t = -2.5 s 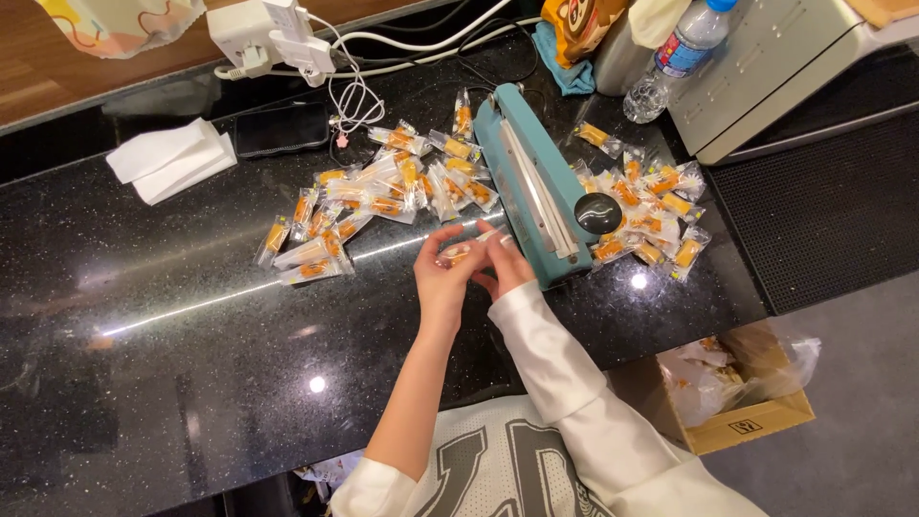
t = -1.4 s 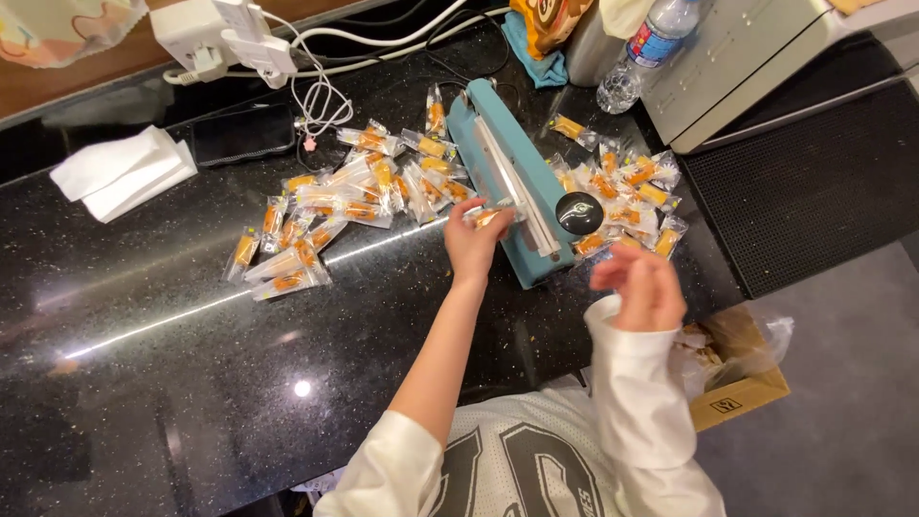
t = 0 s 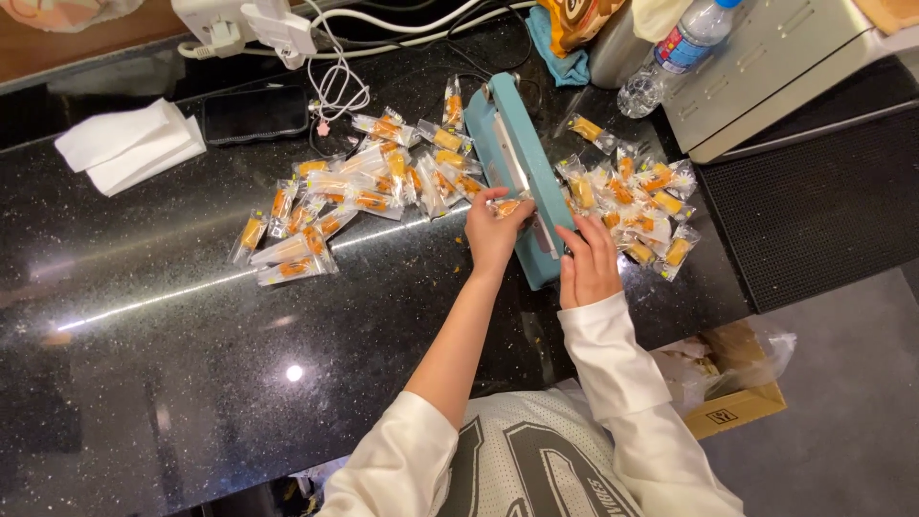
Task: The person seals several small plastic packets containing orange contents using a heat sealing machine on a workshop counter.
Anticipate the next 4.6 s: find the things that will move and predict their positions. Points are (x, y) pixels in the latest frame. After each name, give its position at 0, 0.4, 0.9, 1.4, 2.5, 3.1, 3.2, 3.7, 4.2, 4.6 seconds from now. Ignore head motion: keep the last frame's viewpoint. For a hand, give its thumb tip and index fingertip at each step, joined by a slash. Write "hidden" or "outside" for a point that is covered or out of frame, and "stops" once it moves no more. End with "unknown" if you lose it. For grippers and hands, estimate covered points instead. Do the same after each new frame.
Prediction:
clear packet with orange snack: (508, 207) (513, 213) (514, 221) (524, 219) (601, 219) (659, 192) (653, 155) stops
clear packet with orange snack: (316, 246) (316, 246) (316, 246) (316, 246) (316, 246) (317, 251) (319, 252) (358, 244) (369, 239) (472, 246)
clear packet with orange snack: (281, 251) (281, 251) (281, 251) (281, 251) (281, 251) (280, 264) (283, 267) (303, 278) (327, 292) (327, 292)
left hand: (532, 201)/(506, 193) (505, 207)/(490, 197) (491, 224)/(485, 223) (506, 213)/(503, 219) (551, 222)/(558, 224) (317, 285)/(307, 259) (321, 285)/(306, 267) (342, 282)/(350, 255) (402, 233)/(383, 233) (506, 264)/(470, 224)
right hand: (567, 258)/(559, 230) (565, 258)/(560, 235) (565, 259)/(562, 238) (567, 259)/(563, 236) (588, 235)/(597, 210) (666, 212)/(665, 208) (670, 213)/(671, 200) (694, 211)/(681, 196) (651, 233)/(632, 214) (497, 245)/(489, 230)

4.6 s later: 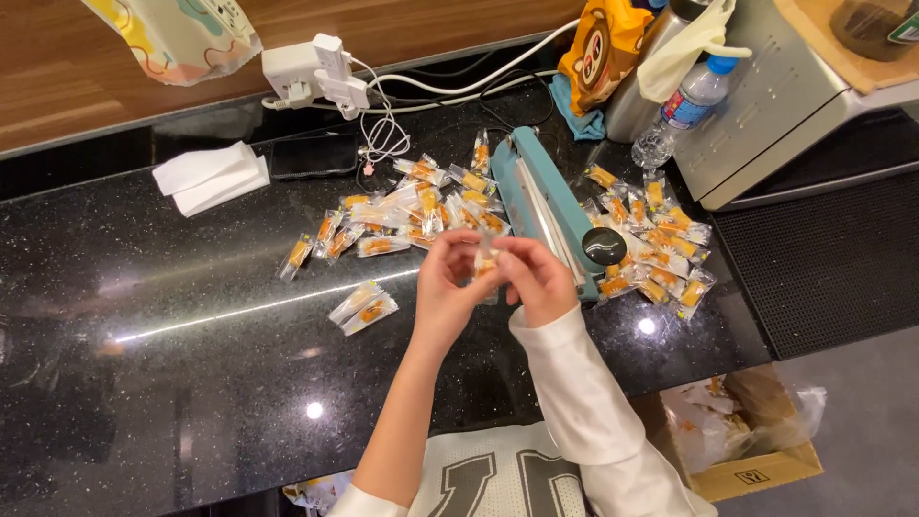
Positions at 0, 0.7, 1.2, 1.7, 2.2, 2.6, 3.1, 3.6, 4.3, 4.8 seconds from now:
clear packet with orange snack: (484, 260) (487, 265) (495, 261) (491, 252) (477, 260) (461, 262) (517, 231) (517, 227) (508, 222) (504, 219)
left hand: (511, 272)/(482, 237) (489, 247)/(494, 254) (500, 253)/(497, 244) (501, 263)/(485, 249) (500, 268)/(480, 249) (478, 269)/(456, 254) (539, 241)/(523, 232) (545, 237)/(526, 227) stops
right hand: (505, 257)/(500, 246) (501, 254)/(503, 249) (503, 255)/(504, 257) (509, 259)/(505, 253) (511, 247)/(489, 233) (569, 242)/(535, 219) (703, 234)/(684, 212) (652, 235)/(640, 215) (613, 241)/(607, 215) (592, 257)/(583, 229)

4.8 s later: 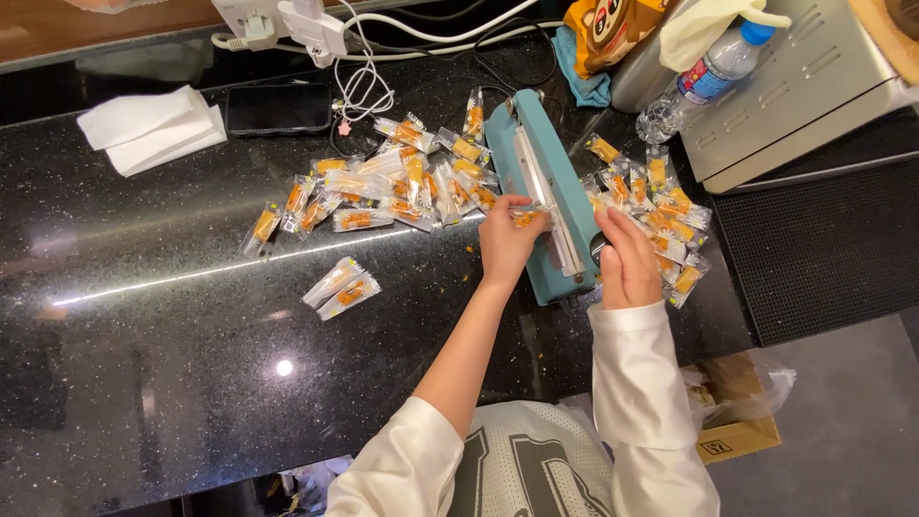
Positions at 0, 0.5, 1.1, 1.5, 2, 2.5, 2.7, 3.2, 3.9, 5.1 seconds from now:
clear packet with orange snack: (530, 218) (534, 217) (531, 272) stops
clear packet with orange snack: (332, 283) (332, 283) (332, 283) (332, 283) (337, 284) (328, 277) (369, 250) (496, 272) (495, 285) (494, 268)
left hand: (548, 216)/(529, 206) (545, 216)/(529, 207) (463, 243)/(447, 221) (334, 287)/(305, 278) (331, 292)/(311, 290) (338, 280)/(317, 274) (378, 256)/(349, 235) (510, 276)/(473, 229) (508, 274)/(497, 255) (490, 254)/(475, 241)
right hand: (607, 250)/(598, 217) (591, 269)/(579, 245) (580, 265)/(579, 250) (579, 267)/(579, 252) (578, 268)/(578, 254) (593, 247)/(593, 231) (604, 235)/(620, 209) (489, 282)/(506, 257) (504, 258)/(510, 251) (505, 254)/(511, 263)

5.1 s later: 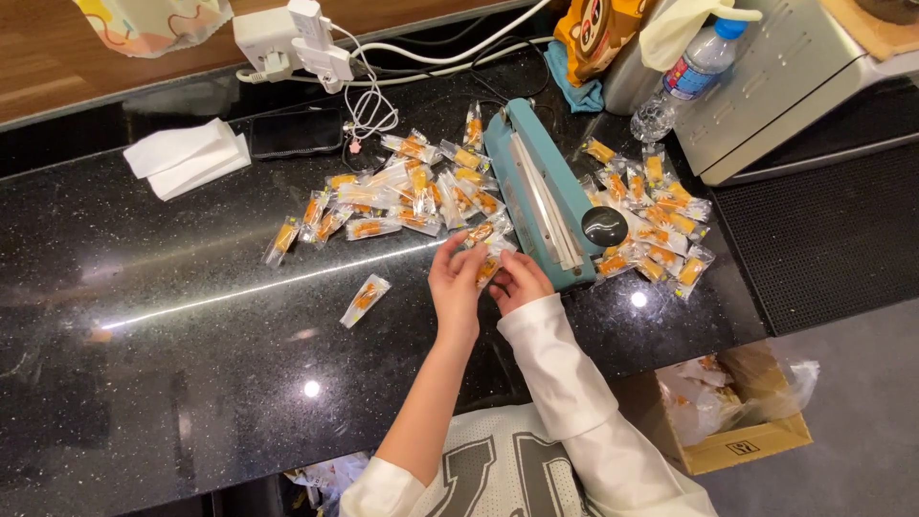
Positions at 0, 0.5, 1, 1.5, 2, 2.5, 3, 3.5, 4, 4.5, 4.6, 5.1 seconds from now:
clear packet with orange snack: (490, 263) (485, 255) (468, 256) (524, 217) (521, 215) (517, 211) (508, 209) (511, 219) (514, 221) (494, 277) stops
left hand: (483, 248)/(471, 238) (502, 264)/(473, 235) (480, 263)/(452, 236) (539, 222)/(512, 200) (536, 222)/(511, 200) (534, 220)/(511, 200) (539, 217)/(512, 198) (520, 218)/(488, 207) (509, 231)/(495, 232) (476, 237)/(469, 233) (441, 248)/(431, 240) (361, 316)/(350, 316)
right hand: (501, 251)/(508, 259) (503, 246)/(505, 256) (529, 248)/(526, 234) (702, 222)/(669, 219) (646, 221)/(633, 201) (603, 233)/(597, 205) (585, 264)/(569, 239) (587, 265)/(571, 243) (586, 266)/(570, 244) (586, 266)/(571, 245) (587, 266)/(571, 244) (597, 253)/(576, 228)

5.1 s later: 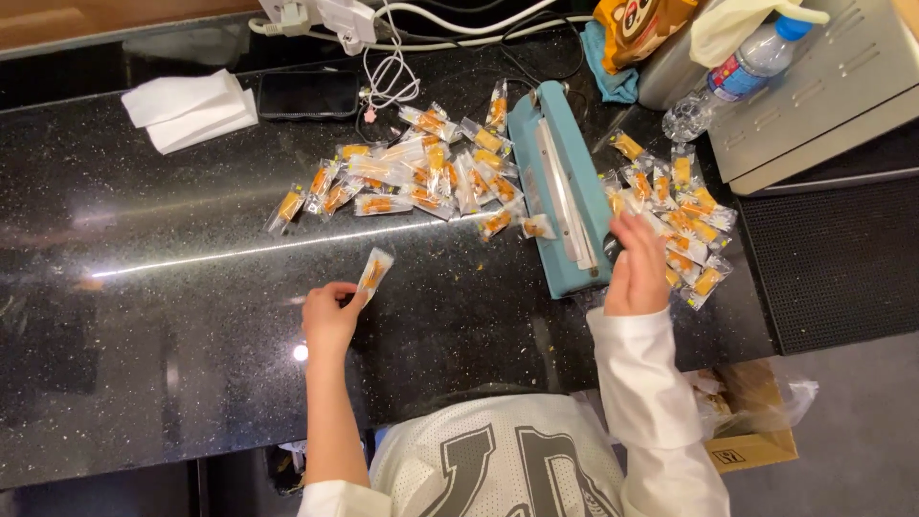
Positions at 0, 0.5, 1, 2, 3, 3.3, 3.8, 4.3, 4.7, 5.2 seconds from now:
clear packet with orange snack: (373, 274) (421, 256) (504, 268) (501, 252) (492, 244) (512, 252) (511, 252) (536, 220) (557, 214) (556, 212)
left hand: (366, 292)/(354, 291) (408, 267)/(404, 257) (506, 255)/(499, 239) (501, 238)/(503, 243) (489, 233)/(489, 238) (505, 243)/(507, 245) (524, 257)/(503, 233) (543, 227)/(522, 208) (568, 220)/(547, 202) (558, 217)/(540, 200)
right hand: (628, 254)/(609, 225) (642, 240)/(635, 208) (490, 287)/(516, 254) (505, 239)/(511, 238) (542, 234)/(529, 238) (513, 236)/(511, 244) (540, 232)/(530, 257) (571, 272)/(558, 265) (681, 296)/(661, 283) (712, 284)/(690, 269)

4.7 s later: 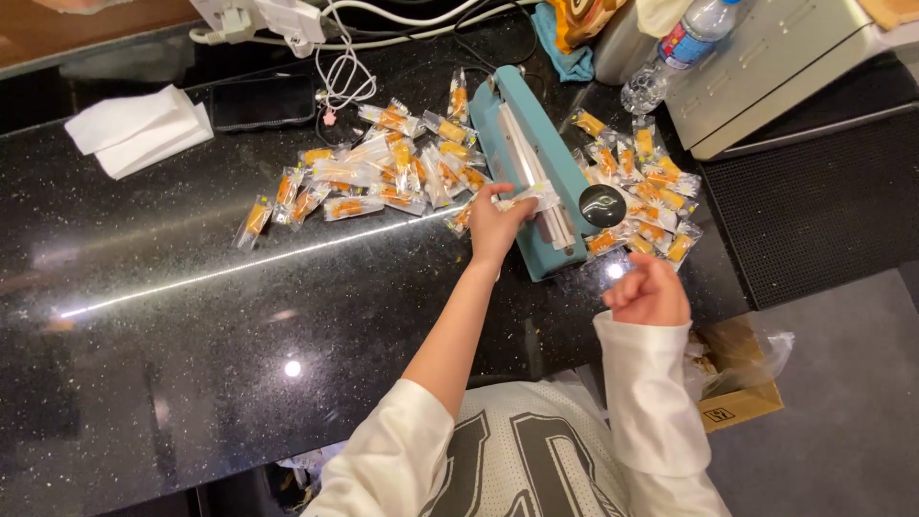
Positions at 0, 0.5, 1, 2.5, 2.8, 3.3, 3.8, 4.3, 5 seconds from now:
clear packet with orange snack: (462, 218) (462, 218) (462, 218) (462, 218) (462, 218) (462, 218) (481, 207) (469, 234) (438, 266)
clear packet with orange snack: (526, 200) (524, 198) (522, 197) (513, 203) (514, 206) (515, 210) (515, 210) (515, 210) (484, 266)
left hand: (537, 204)/(515, 189) (527, 203)/(508, 188) (531, 203)/(512, 187) (530, 196)/(505, 185) (490, 204)/(478, 199) (446, 228)/(429, 214) (479, 217)/(470, 205) (462, 240)/(460, 224) (428, 270)/(421, 249)
right hand: (653, 266)/(633, 256) (681, 251)/(658, 239) (683, 249)/(660, 236) (554, 266)/(574, 235) (553, 265)/(577, 234) (552, 267)/(577, 236) (554, 267)/(578, 238) (559, 260)/(584, 219) (482, 292)/(489, 283)

